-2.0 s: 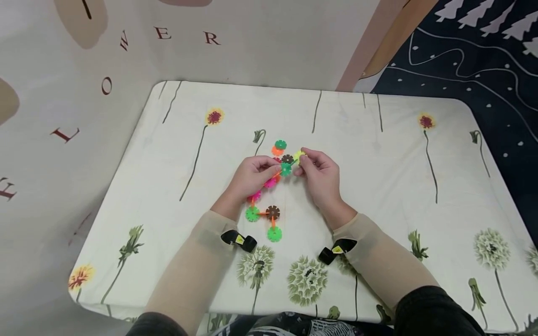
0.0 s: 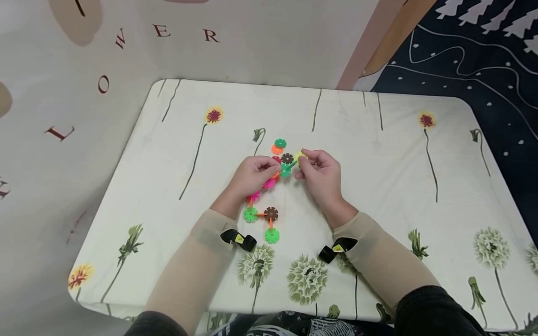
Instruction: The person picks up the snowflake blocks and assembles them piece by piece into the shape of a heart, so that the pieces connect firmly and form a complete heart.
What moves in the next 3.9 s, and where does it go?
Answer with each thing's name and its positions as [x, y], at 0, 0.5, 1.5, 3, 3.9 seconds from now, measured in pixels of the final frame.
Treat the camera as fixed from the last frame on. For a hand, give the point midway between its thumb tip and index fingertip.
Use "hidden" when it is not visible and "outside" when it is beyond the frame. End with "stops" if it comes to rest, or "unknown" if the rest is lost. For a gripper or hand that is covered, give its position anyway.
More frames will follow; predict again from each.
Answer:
multicolored snowflake block chain: [255, 198] [255, 198] [264, 182] [279, 137] [267, 123]
yellow snowflake block: [299, 158] [298, 157] [311, 150] [341, 127] [323, 104]
left hand: [273, 169] [273, 168] [269, 154] [276, 180] [270, 162]
right hand: [293, 155] [292, 155] [296, 149] [318, 132] [281, 173]

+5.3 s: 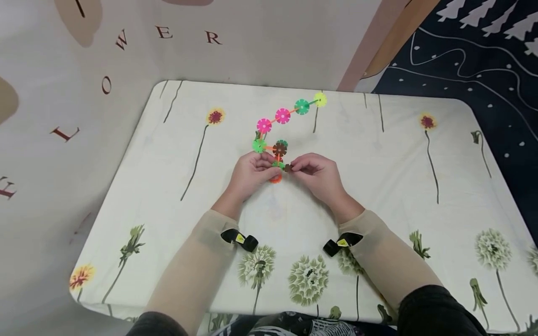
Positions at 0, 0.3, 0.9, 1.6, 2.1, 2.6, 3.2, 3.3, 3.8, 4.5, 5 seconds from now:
multicolored snowflake block chain: [264, 126] [264, 129] [265, 126] [265, 127] [264, 128] [254, 122] stops
yellow snowflake block: [320, 100] [323, 101] [319, 100] [319, 98] [318, 98] [307, 84] stops
orange snowflake block: [277, 178] [277, 178] [277, 178] [277, 178] [277, 178] [277, 178] [279, 182] [279, 189] [282, 191] [300, 156] [297, 158]
right hand: [286, 172] [284, 174] [286, 169] [286, 170] [286, 172] [282, 181] [275, 190] [277, 191] [274, 190] [295, 154] [291, 156]

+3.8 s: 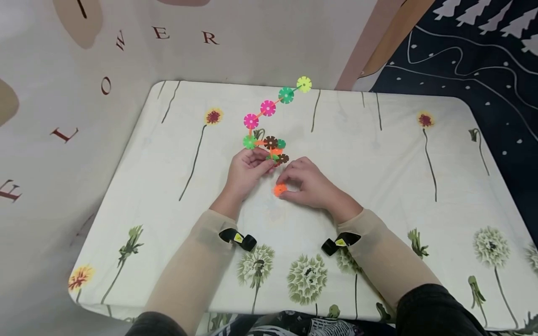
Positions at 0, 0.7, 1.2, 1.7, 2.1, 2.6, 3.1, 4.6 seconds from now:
yellow snowflake block: [304, 84] [302, 84] [304, 85] [305, 86] [304, 88] [304, 87] [305, 89] [311, 94]
orange snowflake block: [280, 190] [297, 156] [295, 158] [294, 158] [293, 160] stops
right hand: [272, 190] [293, 154] [289, 156] [289, 156] [288, 158] [287, 159] [287, 161] [287, 164]

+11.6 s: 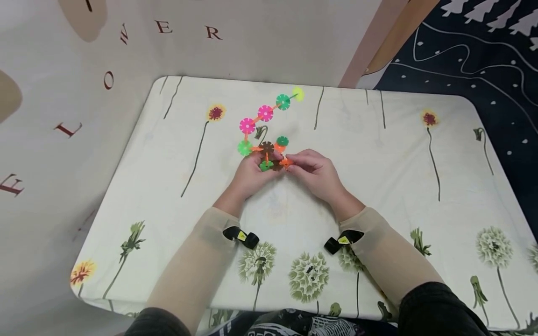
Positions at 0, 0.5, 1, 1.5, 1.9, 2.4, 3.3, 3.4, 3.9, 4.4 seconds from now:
multicolored snowflake block chain: [247, 126] [230, 122] [232, 121] [234, 121] [235, 122] [235, 122] [241, 122] [243, 122] [251, 122] [251, 123]
yellow snowflake block: [298, 94] [277, 81] [276, 84] [280, 89] [281, 90] [280, 90] [289, 95] [292, 97] [301, 106] [301, 105]
brown snowflake block: [277, 165] [267, 157] [268, 157] [269, 159] [269, 159] [268, 159] [270, 161] [271, 162] [272, 167] [272, 167]
orange snowflake block: [286, 162] [276, 152] [277, 153] [277, 155] [278, 155] [278, 155] [280, 159] [281, 161] [281, 166] [281, 166]
red snowflake block: hidden [280, 159] [283, 165] [283, 176] [287, 174] [294, 159] [296, 155] [295, 156] [291, 160] [289, 161]
left hand: [275, 164] [264, 155] [262, 157] [263, 158] [264, 157] [264, 158] [266, 161] [267, 162] [269, 165] [270, 165]
right hand: [282, 163] [274, 180] [276, 171] [275, 178] [278, 175] [285, 158] [287, 155] [287, 156] [281, 158] [280, 158]

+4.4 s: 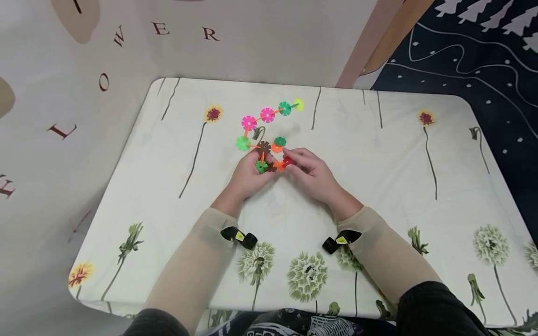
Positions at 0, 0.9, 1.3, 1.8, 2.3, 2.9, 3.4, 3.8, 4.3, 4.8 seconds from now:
multicolored snowflake block chain: [249, 123] [268, 114] [265, 114] [257, 108] [249, 107] [241, 106] stops
yellow snowflake block: [299, 105] [315, 113] [312, 113] [301, 111] [297, 106] [288, 103] stops
brown snowflake block: [271, 167] [271, 165] [268, 165] [263, 160] [259, 159] [257, 156] stops
orange snowflake block: [280, 166] [280, 164] [277, 163] [273, 158] [268, 155] [266, 153] stops
red snowflake block: [288, 161] [288, 161] [285, 161] [282, 155] [278, 152] stops
left hand: [269, 166] [268, 157] [274, 162] [270, 158] [266, 154] [264, 151] stops
right hand: [278, 158] [281, 157] [277, 159] [280, 159] [275, 148] [271, 148] [277, 133] [276, 135] [274, 138] [273, 141]

